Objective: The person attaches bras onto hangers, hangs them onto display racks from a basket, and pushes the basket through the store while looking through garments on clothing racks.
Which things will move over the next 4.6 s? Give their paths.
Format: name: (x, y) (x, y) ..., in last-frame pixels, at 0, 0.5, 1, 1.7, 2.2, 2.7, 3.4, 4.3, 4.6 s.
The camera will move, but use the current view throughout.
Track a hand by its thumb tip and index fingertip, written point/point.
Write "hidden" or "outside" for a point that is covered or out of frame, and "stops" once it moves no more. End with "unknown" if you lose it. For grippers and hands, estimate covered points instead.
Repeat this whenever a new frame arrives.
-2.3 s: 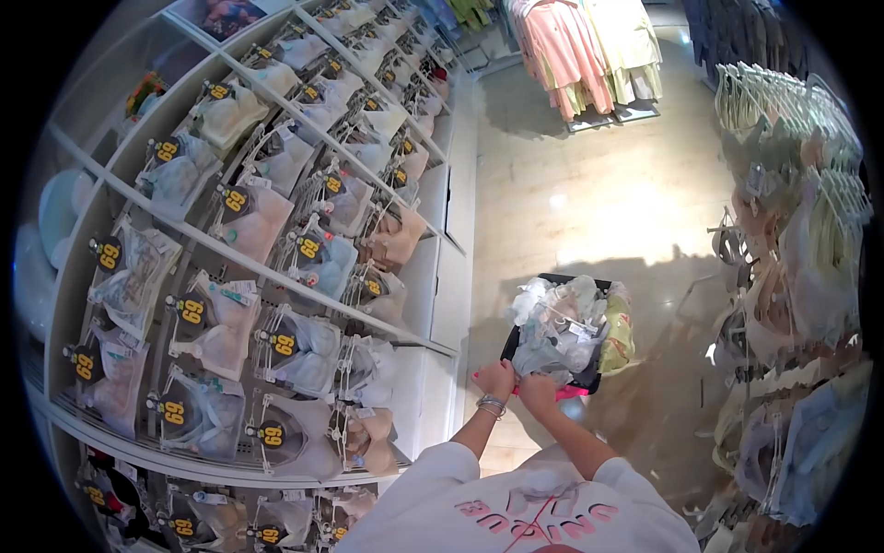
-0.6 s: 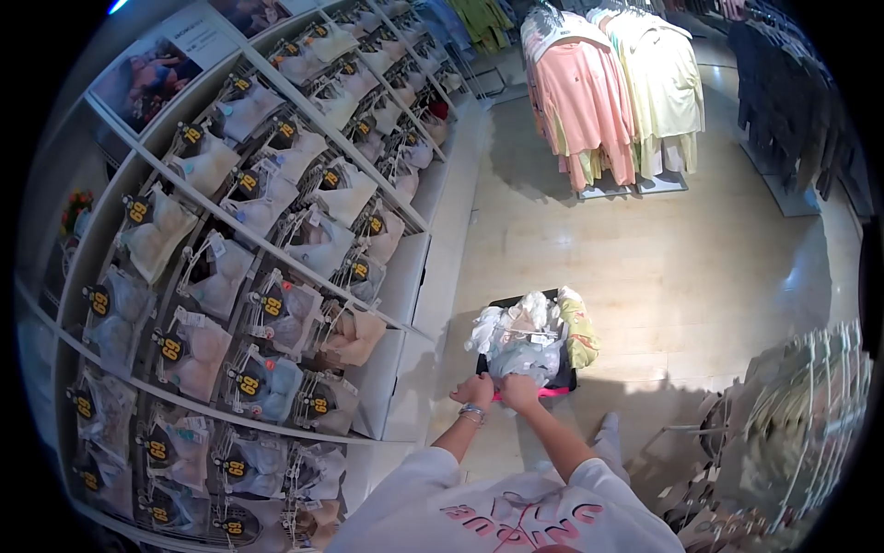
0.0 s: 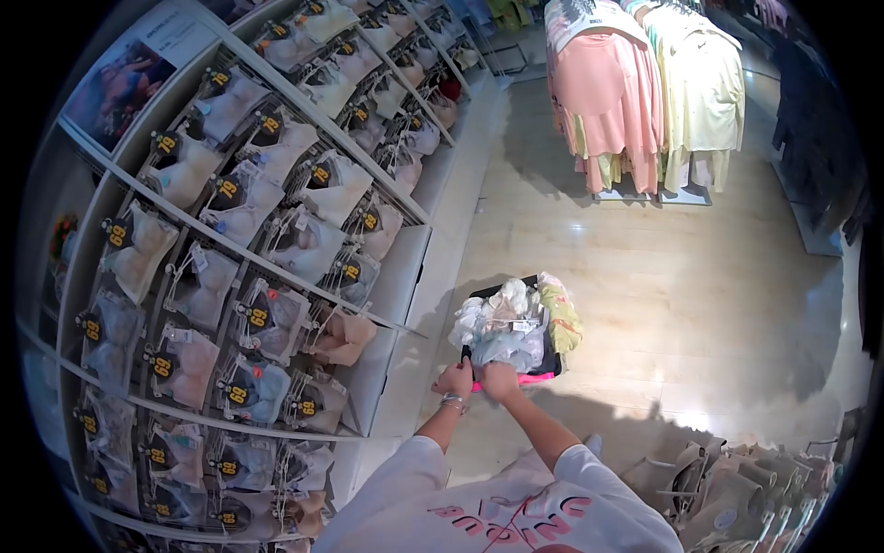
black shopping basket with pink handle, full of bras: (514, 333) (478, 279) (457, 246) (469, 210) (461, 235) (496, 286) (532, 309) (541, 314) (543, 310)
pale gray-blue bra without hanger: (506, 353) (488, 296) (476, 251) (472, 221) (482, 232) (522, 238) (552, 234) (560, 239) (562, 243)
left hand: (465, 359)/(463, 369) (459, 297)/(459, 309) (447, 258)/(449, 267) (446, 240)/(447, 250) (468, 244)/(474, 255) (540, 248)/(544, 260) (580, 253)/(578, 255) (584, 264)/(579, 268) (583, 270)/(576, 275)
right hand: (482, 372)/(488, 377) (478, 307)/(488, 309) (466, 262)/(480, 265) (460, 235)/(469, 240) (482, 244)/(493, 244) (533, 241)/(540, 237) (555, 235)/(563, 228) (562, 240)/(567, 235) (562, 245)/(568, 242)

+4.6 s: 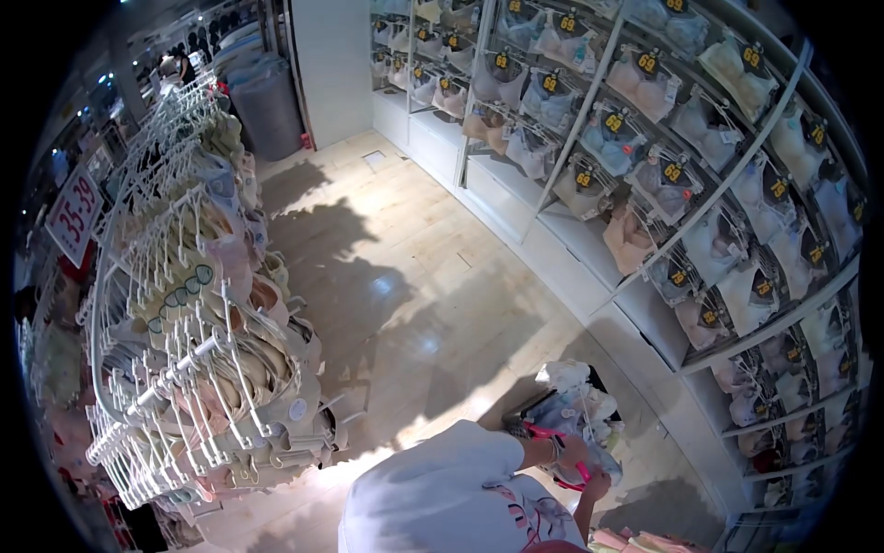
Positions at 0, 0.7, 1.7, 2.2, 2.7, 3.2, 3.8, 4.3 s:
black shopping basket with pink handle, full of bras: (566, 416) (584, 422) (574, 427) (581, 434) (592, 437) (601, 429) (628, 431) (652, 435)
pale gray-blue bra without hanger: (601, 466) (595, 469) (577, 488) (580, 479) (596, 474) (614, 468) (627, 449) (648, 438)
left hand: (573, 467)/(573, 459) (566, 460)/(566, 453) (546, 488)/(545, 483) (551, 475)/(550, 470) (561, 470)/(563, 463) (582, 468)/(582, 460) (598, 443)/(597, 435) (618, 423)/(614, 415)
right hand: (600, 465)/(597, 472) (592, 467)/(588, 476) (569, 491)/(568, 499) (570, 482)/(568, 491) (587, 474)/(580, 484) (605, 468)/(600, 476) (623, 445)/(618, 451) (639, 429)/(633, 435)

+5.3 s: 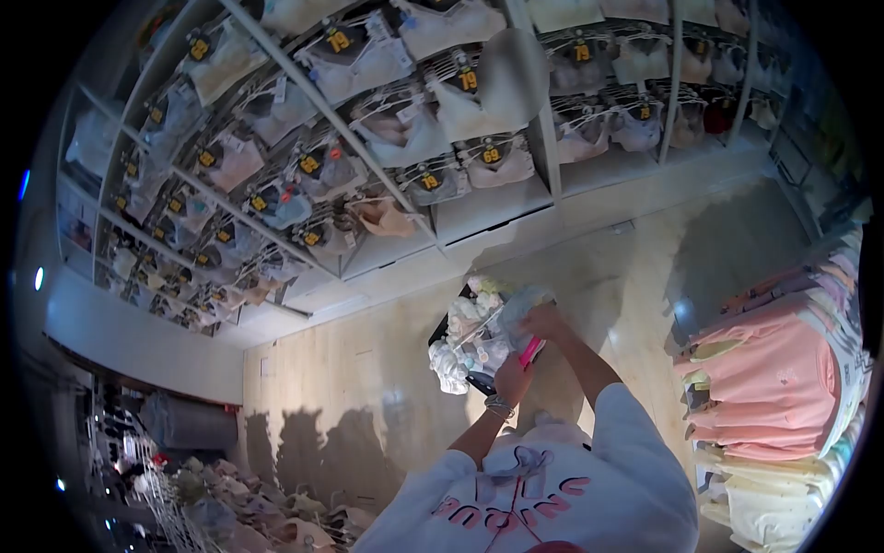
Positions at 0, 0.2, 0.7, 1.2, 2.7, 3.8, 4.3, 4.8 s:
black shopping basket with pink handle, full of bras: (478, 336) (477, 336) (475, 340) (454, 346) (396, 349) (345, 365) (319, 357) (302, 348)
pale gray-blue bra without hanger: (525, 312) (522, 311) (509, 318) (464, 339) (394, 311) (319, 313) (285, 327) (277, 297)
left hand: (529, 361)/(520, 358) (524, 363)/(515, 360) (509, 367)/(501, 363) (466, 380)/(463, 379) (405, 344)/(403, 344) (330, 337)/(330, 332) (297, 348)/(288, 348) (264, 332)/(263, 331)
right hand: (520, 326)/(532, 325) (516, 324)/(530, 323) (507, 330)/(524, 331) (465, 349)/(483, 349) (394, 314)/(408, 310) (323, 319)/(327, 319) (284, 331)/(291, 330) (284, 285)/(288, 290)

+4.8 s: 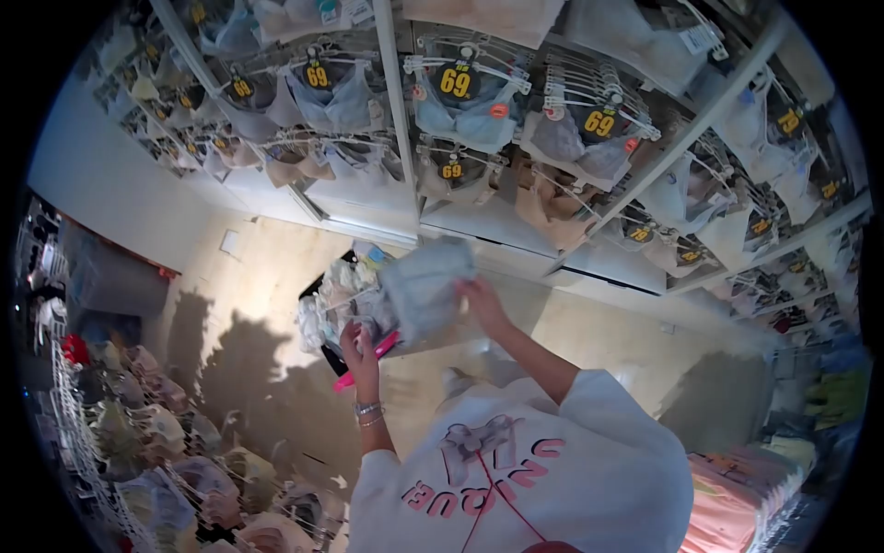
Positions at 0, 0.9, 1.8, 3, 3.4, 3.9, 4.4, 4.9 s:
black shopping basket with pink handle, full of bras: (352, 312) (355, 253) stops
pale gray-blue bra without hanger: (427, 289) (546, 249) (558, 245) (576, 247) (574, 244) (570, 248) (570, 249) (561, 235)
lilac-gray bra on white hanger with 69 tag: (584, 145) (590, 144) (602, 174) (611, 180) (608, 177) (605, 178) (605, 180) (587, 169)
left hand: (364, 332)/(353, 321) (538, 139)/(528, 128) (551, 180)/(538, 169) (553, 141)/(533, 139) (540, 146)/(541, 144) (539, 137)/(539, 140) (534, 149)/(535, 154) (535, 143)/(540, 144)
right hand: (460, 282)/(455, 289) (562, 211)/(561, 220) (595, 206)/(577, 201) (614, 208)/(601, 205) (611, 205)/(596, 199) (608, 205)/(594, 203) (607, 207)/(591, 204) (600, 198)/(589, 197)

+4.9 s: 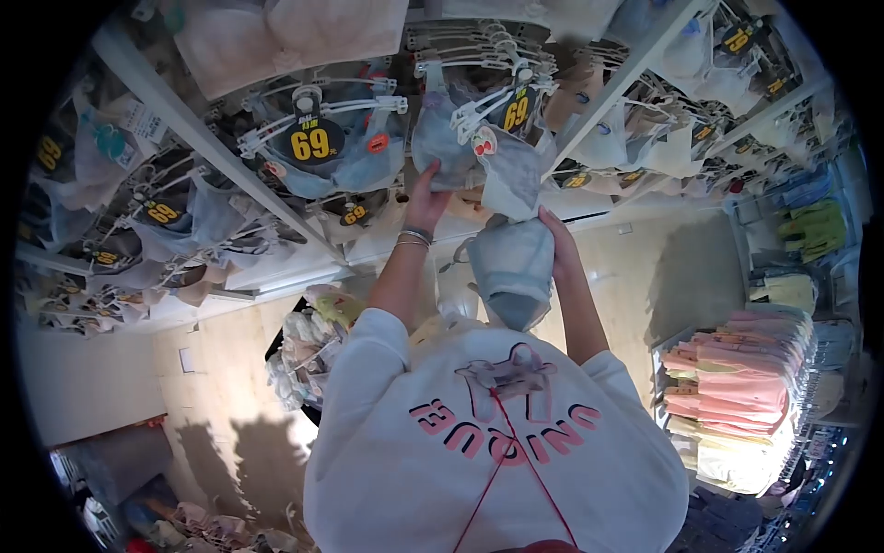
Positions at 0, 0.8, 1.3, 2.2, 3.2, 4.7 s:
pale gray-blue bra without hanger: (511, 267) (501, 279) (505, 280) (522, 269) (451, 315) (575, 446)
lilac-gray bra on white hanger with 69 tag: (508, 166) (502, 171) (515, 164) (526, 161) (491, 131) (491, 131)
left hand: (435, 160)/(439, 153) (418, 173)/(421, 165) (420, 187)/(422, 177) (396, 179)/(402, 173) (439, 291)/(442, 286) (585, 421)/(575, 405)
right hand: (541, 207)/(525, 206) (531, 218)/(519, 219) (533, 216)/(511, 216) (559, 206)/(530, 203) (465, 276)/(461, 277) (584, 440)/(572, 425)

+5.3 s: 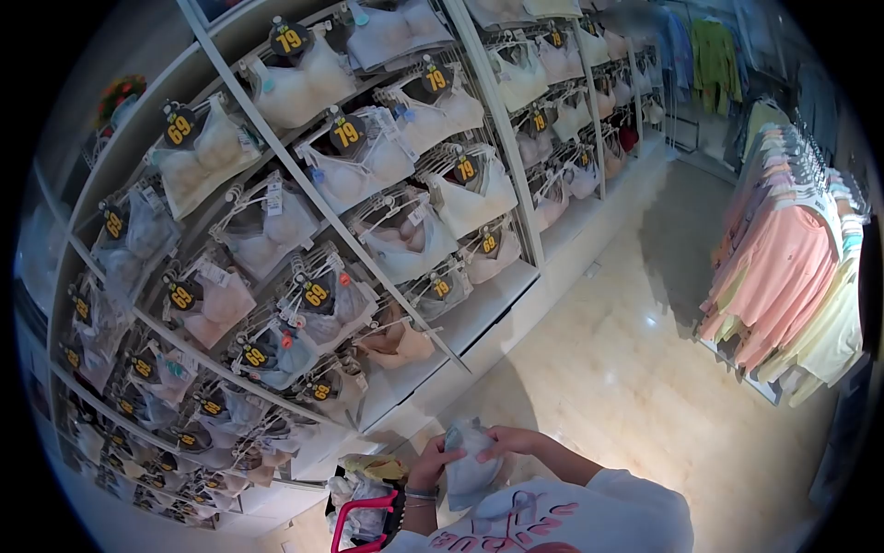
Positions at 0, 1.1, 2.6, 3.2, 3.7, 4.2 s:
pale gray-blue bra without hanger: (470, 460) (423, 494) outside outside outside outside
left hand: (462, 453)/(465, 440) (427, 493)/(415, 464) outside/(251, 537) outside outside outside
right hand: (480, 460)/(472, 456) (450, 495)/(441, 486) outside outside outside outside

